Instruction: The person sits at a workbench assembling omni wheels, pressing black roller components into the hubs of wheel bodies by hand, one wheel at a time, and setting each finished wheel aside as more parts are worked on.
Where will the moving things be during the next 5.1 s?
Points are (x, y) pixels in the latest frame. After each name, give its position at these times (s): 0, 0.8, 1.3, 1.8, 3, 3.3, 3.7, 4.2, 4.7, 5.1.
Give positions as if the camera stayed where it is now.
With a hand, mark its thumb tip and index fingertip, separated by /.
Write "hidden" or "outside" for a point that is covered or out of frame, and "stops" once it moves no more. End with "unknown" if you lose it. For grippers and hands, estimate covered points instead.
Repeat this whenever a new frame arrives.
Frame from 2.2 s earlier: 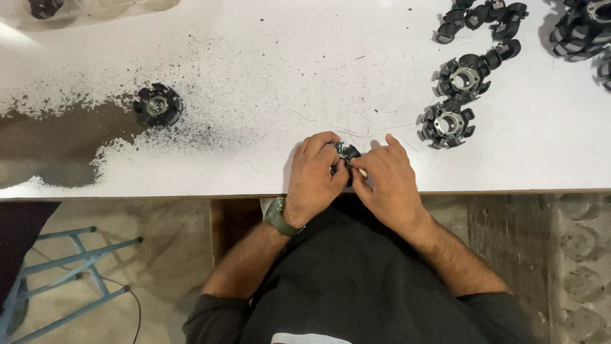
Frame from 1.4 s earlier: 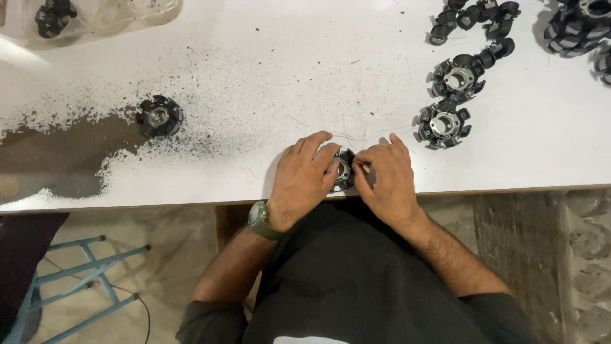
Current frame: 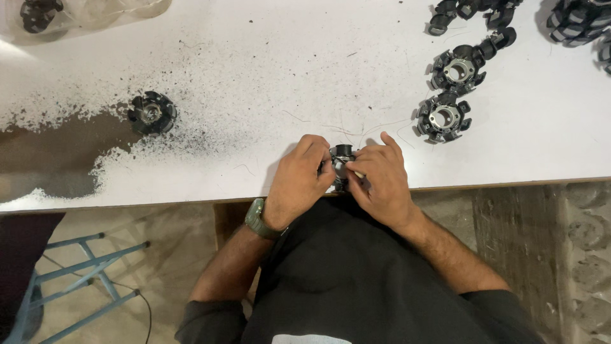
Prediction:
black wheel with metal hub: (339, 168) (422, 137) (453, 116) stops
black wheel with metal hub: (152, 113) (162, 110) (282, 143) (332, 163) (329, 169) (330, 168) (332, 168) (332, 172) stops
black wheel with metal hub: (444, 118) (470, 111) (502, 96) stops
small blade with cream handle: (357, 173) (440, 133) (466, 112) (365, 170) (353, 178) (356, 178) (351, 177) (362, 171) (357, 165) (355, 177)
left hand: (328, 164)/(325, 157) (201, 107)/(125, 81) (307, 166)/(277, 110) (333, 168)/(333, 153) (334, 172)/(331, 167) (332, 170)/(327, 169) (333, 171)/(329, 169) (326, 164)/(324, 149) (329, 168)/(330, 156) (326, 167)/(324, 160)
right hand: (350, 174)/(349, 163) (433, 133)/(439, 127) (456, 111)/(465, 109) (362, 171)/(366, 161) (346, 177)/(349, 169) (349, 178)/(351, 170) (346, 176)/(345, 169) (354, 169)/(356, 162) (351, 164)/(351, 156) (349, 176)/(348, 167)

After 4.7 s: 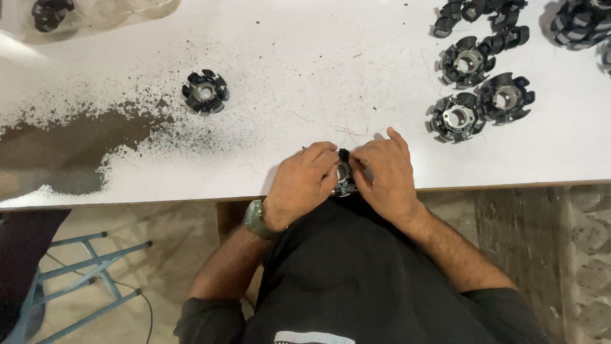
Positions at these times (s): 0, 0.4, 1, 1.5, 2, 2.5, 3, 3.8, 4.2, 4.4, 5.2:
black wheel with metal hub: (339, 172) (339, 175) (340, 175) (345, 174) (350, 172) (416, 79) (416, 69) stops
black wheel with metal hub: (205, 92) (205, 92) (205, 92) (205, 92) (205, 92) (205, 92) (312, 136) (346, 172) stops
small blade with cream handle: (361, 165) (358, 178) hidden hidden hidden (406, 124) (388, 152) (375, 169) (369, 179) stops
left hand: (333, 168)/(334, 157) (330, 167)/(328, 160) (327, 171)/(327, 164) (334, 170)/(332, 165) (338, 173)/(337, 170) (242, 96)/(170, 63) (324, 164)/(312, 96) (348, 175)/(344, 160) (341, 176)/(338, 169) stops
right hand: (355, 165)/(355, 156) (352, 176)/(351, 167) (350, 177)/(348, 170) (353, 174)/(354, 173) (355, 174)/(356, 170) (405, 124)/(411, 117) (390, 157)/(395, 148) (369, 171)/(371, 163) (363, 180)/(367, 172) stops

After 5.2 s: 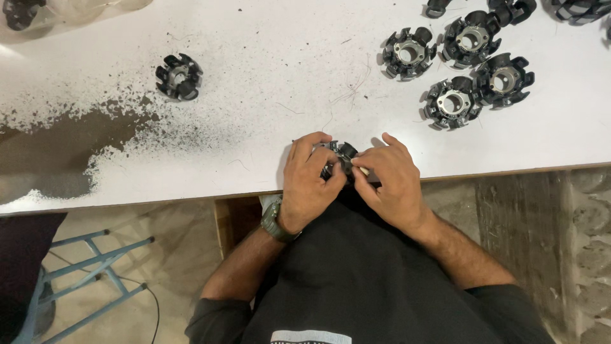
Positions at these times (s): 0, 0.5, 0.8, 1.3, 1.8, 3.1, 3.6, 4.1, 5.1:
black wheel with metal hub: (335, 162) (336, 162) (338, 163) (338, 162) (338, 161) (341, 163) (341, 163) (342, 163) (393, 95)
black wheel with metal hub: (179, 77) (179, 77) (179, 77) (179, 77) (179, 77) (179, 77) (179, 77) (179, 77) (234, 119)
small blade with cream handle: (362, 169) (361, 168) (366, 171) (362, 170) hidden (359, 168) (360, 168) (359, 162) (357, 150)
left hand: (337, 165)/(334, 161) (340, 163)/(337, 160) (338, 163)/(333, 161) (338, 164)/(333, 163) (339, 162)/(334, 161) (330, 154)/(329, 148) (326, 159)/(326, 151) (326, 162)/(327, 149) (262, 132)/(221, 65)
right hand: (356, 170)/(357, 161) (354, 169)/(356, 161) (358, 170)/(364, 163) (356, 171)/(359, 163) (354, 169)/(353, 164) (352, 167)/(353, 159) (352, 166)/(353, 160) (352, 166)/(349, 160) (371, 165)/(361, 155)

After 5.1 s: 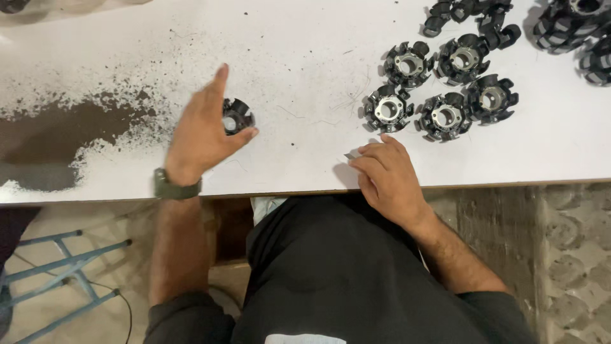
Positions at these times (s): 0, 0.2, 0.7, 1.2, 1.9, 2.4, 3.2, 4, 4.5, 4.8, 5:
black wheel with metal hub: (232, 119) (283, 149) (316, 163) (314, 164) (314, 163) (315, 163) (312, 164) (308, 163) (311, 164) (315, 166) (315, 167)
small blade with cream handle: (352, 158) (352, 155) (346, 169) (339, 168) (337, 166) (338, 166) (342, 164) (339, 165) (338, 160) (335, 172) (334, 169)
left hand: (258, 135)/(221, 66) (306, 160)/(285, 105) (321, 169)/(313, 159) (317, 167)/(311, 159) (318, 163)/(315, 158) (315, 161)/(310, 166) (308, 162)/(302, 144) (306, 163)/(299, 141) (307, 164)/(311, 154) (304, 159)/(304, 153) (305, 159)/(304, 154)
right hand: (364, 172)/(356, 162) (367, 165)/(361, 156) (341, 173)/(345, 163) (332, 170)/(333, 158) (331, 167)/(332, 156) (331, 168)/(332, 159) (335, 164)/(336, 156) (329, 165)/(331, 159) (329, 162)/(331, 154) (327, 174)/(328, 166) (326, 172)/(327, 160)

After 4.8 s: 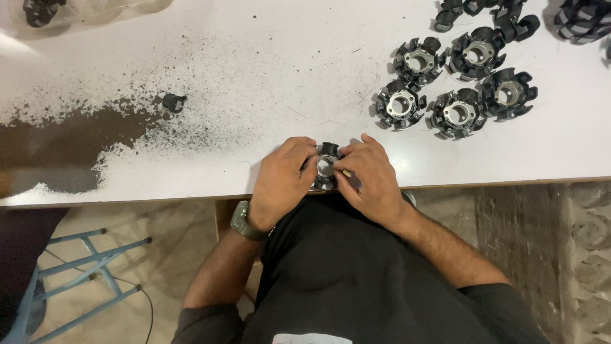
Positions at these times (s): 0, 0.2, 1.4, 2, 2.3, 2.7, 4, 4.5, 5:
black wheel with metal hub: (458, 114) (458, 114) (458, 114) (510, 96) (511, 88) (486, 40) hidden hidden hidden
black wheel with metal hub: (400, 105) (400, 105) (400, 105) (401, 113) (417, 84) (424, 57) hidden hidden hidden
black wheel with metal hub: (325, 166) (325, 167) (335, 164) (398, 105) (412, 75) (419, 49) (555, 36) stops
black wheel with metal hub: (508, 93) (508, 93) (508, 93) (525, 93) (510, 91) (486, 45) hidden hidden hidden
small blade with cream handle: (344, 172) (343, 169) (379, 155) (390, 155) (390, 155) (390, 155) (435, 134) (393, 137) (398, 141)
small black roller: (174, 102) (174, 102) (174, 102) (174, 102) (174, 102) (174, 102) (174, 102) (165, 102) (251, 93)
left hand: (314, 159)/(314, 153) (315, 159)/(313, 154) (355, 195)/(344, 138) (408, 134)/(420, 85) (426, 102)/(441, 44) (429, 77)/(449, 14) (327, 154)/(336, 126) (189, 77)/(155, 70) (261, 124)/(237, 120)
right hand: (337, 174)/(338, 165) (336, 171)/(337, 159) (386, 163)/(386, 156) (468, 123)/(497, 108) (465, 98)/(504, 80) (445, 56)/(472, 18) (435, 139)/(440, 129) (396, 140)/(398, 132) (400, 145)/(403, 138)

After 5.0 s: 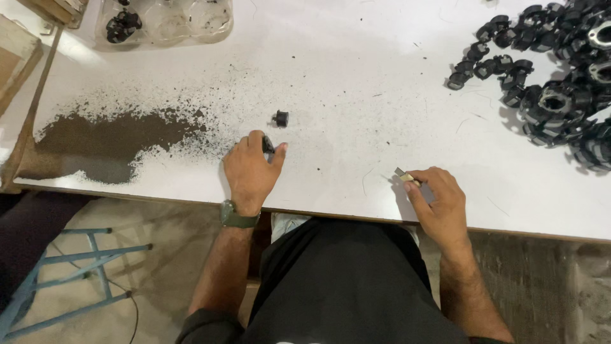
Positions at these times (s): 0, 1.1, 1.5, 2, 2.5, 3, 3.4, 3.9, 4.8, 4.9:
small blade with cream handle: (407, 178) (373, 177) (377, 179) (383, 186) (382, 194) (363, 203) (362, 204) (361, 204) (360, 194) (372, 182)
small black roller: (266, 145) (356, 188) (357, 188) (355, 188) (352, 189) (352, 187) stops
left hand: (282, 148)/(260, 141) (334, 199)/(331, 200) (341, 205)/(348, 191) (348, 199)/(346, 190) (344, 195)/(346, 189) (341, 196)/(344, 188) (337, 201)/(339, 194) (338, 198)/(340, 192) (340, 194)/(337, 182) (342, 195)/(333, 168)
right hand: (408, 184)/(412, 178) (353, 201)/(365, 186) (360, 203)/(369, 187) (385, 200)/(392, 188) (381, 202)/(387, 192) (356, 206)/(360, 198) (352, 206)/(357, 198) (354, 206)/(358, 200) (360, 204)/(356, 197) (369, 198)/(363, 187)

